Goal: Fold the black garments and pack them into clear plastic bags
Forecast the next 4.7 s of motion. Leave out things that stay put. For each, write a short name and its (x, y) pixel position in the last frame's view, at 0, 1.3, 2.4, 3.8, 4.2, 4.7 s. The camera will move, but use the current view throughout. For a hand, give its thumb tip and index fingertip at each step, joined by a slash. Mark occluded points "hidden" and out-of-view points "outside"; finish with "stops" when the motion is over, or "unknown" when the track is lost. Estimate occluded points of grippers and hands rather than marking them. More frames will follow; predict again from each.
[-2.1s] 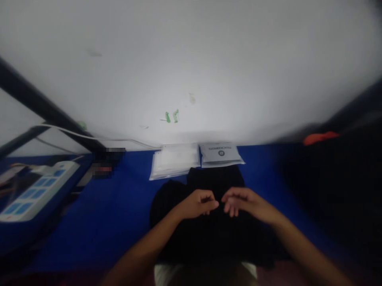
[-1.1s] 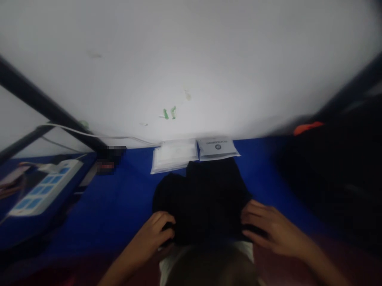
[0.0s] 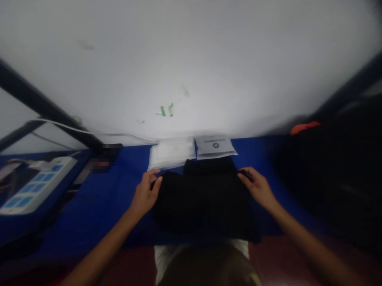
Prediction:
black garment: (202, 195) (207, 184) (198, 193) (221, 184) (218, 188) (211, 191)
left hand: (160, 179)/(158, 172) (185, 173)/(186, 172) (158, 201)/(153, 203) (217, 195)/(212, 175) (213, 186)/(210, 171) (179, 157)/(182, 155)
right hand: (240, 175)/(239, 174) (237, 168)/(233, 167) (226, 189)/(227, 191) (237, 182)/(232, 168) (223, 205)/(208, 177) (220, 205)/(213, 191)

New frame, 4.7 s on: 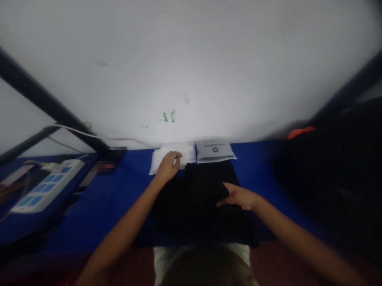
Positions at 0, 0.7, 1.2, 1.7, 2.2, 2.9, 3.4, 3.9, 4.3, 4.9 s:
black garment: (209, 193) (212, 192) (212, 193) (207, 188) (207, 181) (203, 188) (203, 187) (202, 186) (198, 183) (198, 181)
translucent plastic bag with logo: (174, 156) (174, 156) (176, 151) (181, 151) (186, 164) (188, 175) (190, 175) (189, 177) (192, 181) (194, 181)
left hand: (179, 161)/(182, 158) (171, 162)/(174, 161) (168, 158)/(172, 157) (181, 167)/(181, 158) (186, 181)/(189, 174) (197, 192)/(192, 197) (191, 211)/(186, 207) (202, 211)/(195, 206) (210, 213)/(201, 209) (215, 211)/(207, 206)
right hand: (218, 207)/(211, 194) (221, 206)/(217, 193) (220, 206)/(216, 194) (212, 201)/(208, 185) (209, 189)/(207, 175) (201, 188)/(200, 184) (201, 183)/(201, 177) (201, 182)/(198, 174) (197, 186)/(197, 168) (194, 186)/(193, 174)

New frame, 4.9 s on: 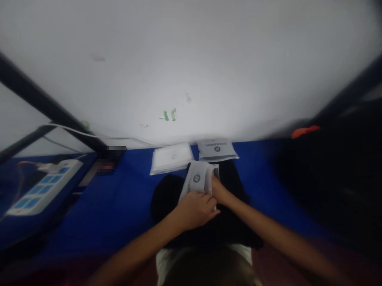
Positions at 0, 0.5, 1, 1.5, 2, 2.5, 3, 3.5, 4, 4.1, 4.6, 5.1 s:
black garment: (201, 182) (204, 181) (208, 183) (212, 179) (212, 179) (201, 179) (200, 183) (211, 152) hidden hidden hidden hidden
translucent plastic bag with logo: (198, 181) (201, 179) (203, 180) (205, 177) (203, 178) (198, 179) (197, 183) (210, 151) (217, 147) stops
left hand: (219, 212)/(211, 207) (214, 213)/(210, 212) (205, 203)/(206, 199) (198, 199)/(199, 204) (196, 200)/(193, 209) (180, 199)/(183, 200) (194, 202)/(198, 201) (186, 197)/(185, 196) (196, 204)/(195, 205) (195, 205)/(194, 205) (190, 223)/(189, 221) (182, 244)/(189, 230)
right hand: (197, 186)/(196, 175) (204, 173)/(205, 174) (211, 182)/(210, 175) (211, 202)/(202, 196) (204, 203)/(203, 199) (230, 170)/(225, 167) (212, 184)/(206, 176) (220, 152)/(215, 152) (209, 160)/(208, 144) (208, 161)/(207, 146) (210, 160)/(209, 146) (231, 240)/(232, 225)

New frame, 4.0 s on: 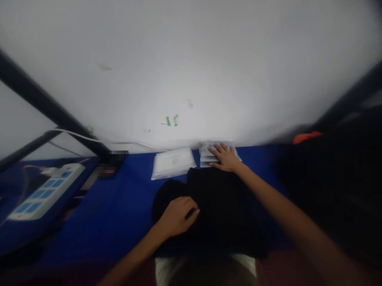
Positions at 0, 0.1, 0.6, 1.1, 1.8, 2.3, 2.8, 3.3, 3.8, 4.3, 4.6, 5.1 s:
black garment: (211, 217) (211, 217) (211, 217) (211, 217) (210, 220) (210, 216) (208, 206) (208, 194) (211, 192) (213, 198) (201, 200) (203, 198)
left hand: (197, 211)/(196, 212) (196, 212)/(195, 212) (191, 231)/(191, 228) (182, 253)/(190, 238) (175, 237)/(186, 230) (171, 227)/(173, 226) (168, 194)/(169, 195) (180, 178)/(175, 177) (192, 177)/(194, 173) (189, 212)/(193, 210) (164, 201)/(160, 194) (175, 192)/(174, 190)
right hand: (211, 165)/(209, 149) (209, 166)/(208, 150) (211, 165)/(210, 151) (233, 250)/(235, 234) (246, 235)/(245, 234) (255, 239)/(252, 237) (252, 197)/(247, 192) (240, 183)/(238, 177) (241, 178)/(234, 174) (250, 216)/(244, 214) (238, 207)/(240, 210) (209, 202)/(207, 197)

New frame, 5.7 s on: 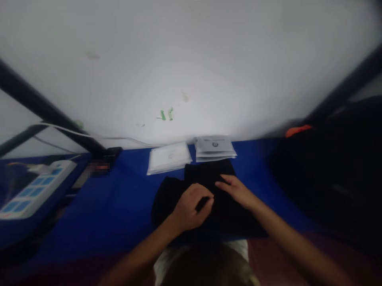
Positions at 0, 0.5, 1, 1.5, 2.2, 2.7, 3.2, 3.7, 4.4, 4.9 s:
black garment: (215, 191) (222, 189) (223, 189) (210, 186) (214, 190) (213, 188) (203, 192) (211, 198) stops
translucent plastic bag with logo: (169, 156) (169, 156) (169, 156) (169, 156) (170, 155) (169, 153) (191, 169) (178, 180) (187, 180) (192, 179)
left hand: (211, 201)/(214, 198) (214, 189)/(207, 179) (222, 196)/(221, 177) (187, 168)/(187, 164) (165, 164)/(170, 160) (166, 166)/(170, 161) (178, 195)/(189, 176) (197, 192)/(194, 192) (200, 202)/(203, 204) (198, 203)/(204, 200)
right hand: (215, 183)/(214, 185) (239, 186)/(240, 187) (230, 204)/(215, 176) (219, 200)/(215, 193) (223, 201)/(218, 192) (221, 198)/(216, 189) (211, 204)/(205, 187) (216, 199)/(212, 189) (212, 206)/(209, 194) (220, 199)/(216, 192)

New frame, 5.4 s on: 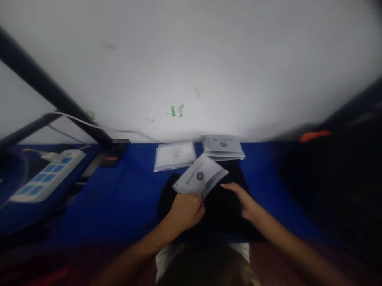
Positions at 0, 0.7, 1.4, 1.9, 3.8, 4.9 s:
black garment: (220, 199) (218, 196) (212, 184) (209, 184) (211, 185) (200, 177)
translucent plastic bag with logo: (200, 176) (205, 177) (207, 175) (204, 178) (212, 183) (200, 174)
left hand: (200, 204)/(197, 206) (203, 203)/(201, 206) (211, 201)/(208, 205) (210, 203)/(207, 207) (204, 172)/(205, 171) (194, 165)/(191, 162)
right hand: (220, 188)/(219, 186) (219, 189)/(218, 181) (209, 180)/(208, 173) (209, 193)/(208, 180) unknown

